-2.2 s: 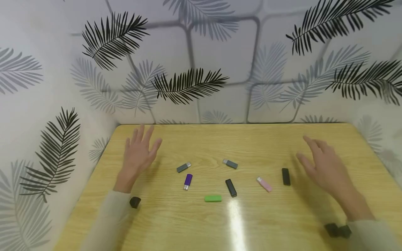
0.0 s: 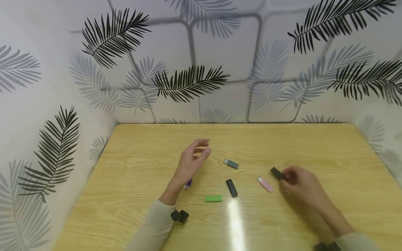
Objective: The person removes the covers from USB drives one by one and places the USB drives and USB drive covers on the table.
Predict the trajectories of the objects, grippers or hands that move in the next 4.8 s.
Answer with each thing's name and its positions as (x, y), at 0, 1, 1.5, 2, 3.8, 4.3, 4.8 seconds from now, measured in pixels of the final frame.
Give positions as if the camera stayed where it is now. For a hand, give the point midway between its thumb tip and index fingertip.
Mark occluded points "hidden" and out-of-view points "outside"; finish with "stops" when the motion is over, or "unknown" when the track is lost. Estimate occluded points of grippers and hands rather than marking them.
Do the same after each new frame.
black USB drive: (279, 174) (250, 161) (244, 158) (239, 154) (244, 153) (258, 147) (253, 144)
black USB cover: (273, 170) (244, 158) (236, 155) (231, 152) (226, 150) (204, 139) (211, 142)
left hand: (210, 143) (232, 153) (236, 153) (232, 151) (225, 148) (206, 139) (212, 140)
right hand: (277, 175) (251, 161) (245, 157) (241, 154) (247, 153) (257, 147) (252, 145)

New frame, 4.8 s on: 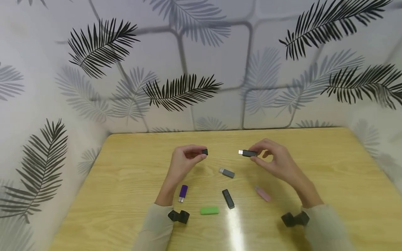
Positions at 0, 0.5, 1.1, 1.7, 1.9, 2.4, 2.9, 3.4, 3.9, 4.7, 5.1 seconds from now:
black USB drive: (248, 153) (239, 145) (231, 143) (228, 145) stops
black USB cover: (205, 152) (212, 143) (214, 143) stops
left hand: (207, 150) (213, 141) (215, 141) (216, 142) (216, 142) (215, 142) (213, 140) (211, 143) (207, 148) (214, 163) (219, 169)
right hand: (247, 153) (240, 145) (232, 142) (229, 143) (229, 144) (230, 142) (239, 139) (243, 144) (241, 153) (229, 170) (229, 174)

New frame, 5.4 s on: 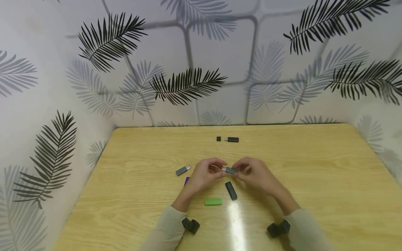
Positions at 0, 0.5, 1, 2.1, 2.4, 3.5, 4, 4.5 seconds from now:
gray USB drive: (231, 170) (232, 167) (235, 164) (245, 158) (245, 158) (239, 147) (235, 146) (234, 146)
clear USB cover: (224, 169) (225, 166) (227, 163) (216, 157) (214, 156) (219, 146) stops
left hand: (225, 166) (228, 164) (228, 162) (217, 154) (216, 153) (219, 145) stops
right hand: (232, 169) (234, 165) (234, 163) (245, 157) (244, 157) (238, 147) (235, 146) (234, 145)

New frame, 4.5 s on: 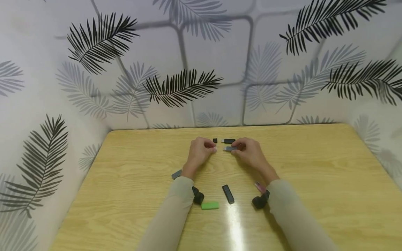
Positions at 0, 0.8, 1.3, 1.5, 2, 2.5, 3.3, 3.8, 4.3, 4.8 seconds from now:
pink USB drive: (261, 189) (261, 189) (261, 189) (261, 189) (261, 189) (261, 189) (263, 191) (264, 188) (257, 182) (246, 172)
clear USB cover: (257, 184) (257, 184) (257, 184) (257, 184) (257, 184) (257, 184) (256, 187) (256, 185) (249, 180) (238, 171)
left hand: (216, 146) (216, 146) (215, 144) (214, 145) (214, 153) (220, 161) (239, 172) (251, 177) (248, 177) (238, 169)
right hand: (230, 147) (230, 147) (233, 144) (235, 146) (243, 156) (252, 172) (261, 187) (263, 185) (258, 179) (247, 170)

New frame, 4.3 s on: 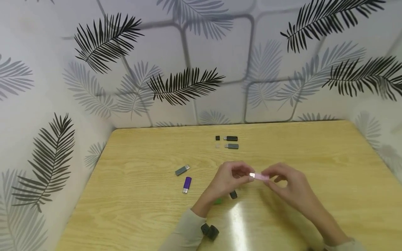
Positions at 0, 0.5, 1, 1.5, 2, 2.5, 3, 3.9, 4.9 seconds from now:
pink USB drive: (259, 177) (249, 167) (239, 160) (234, 157) (233, 156) (232, 157) (233, 157) (234, 156) (250, 149)
clear USB cover: (252, 175) (241, 167) (231, 159) (226, 156) (225, 155) (224, 156) (225, 156) (226, 156) (209, 148)
left hand: (251, 172) (241, 164) (231, 157) (228, 155) (226, 154) (225, 155) (226, 155) (227, 155) (210, 146)
right hand: (260, 174) (249, 166) (238, 158) (235, 155) (234, 155) (234, 156) (235, 156) (236, 156) (250, 148)

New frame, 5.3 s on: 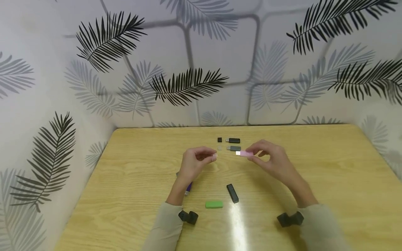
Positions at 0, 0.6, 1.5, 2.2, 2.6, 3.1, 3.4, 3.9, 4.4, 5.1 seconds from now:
pink USB drive: (245, 153) (240, 157) (236, 156) stops
black USB drive: (232, 193) (232, 193) (232, 193) (232, 193) (232, 193) (232, 193) (232, 193) (233, 193) (231, 191) (232, 181)
left hand: (216, 153) (220, 153) (220, 153) (220, 153) (218, 153) (219, 163) (224, 174) (230, 186) (226, 186) (227, 178)
right hand: (245, 153) (241, 155) (237, 155) (237, 153) (240, 152) (241, 161) (243, 164) (244, 171) (237, 177) (233, 179)

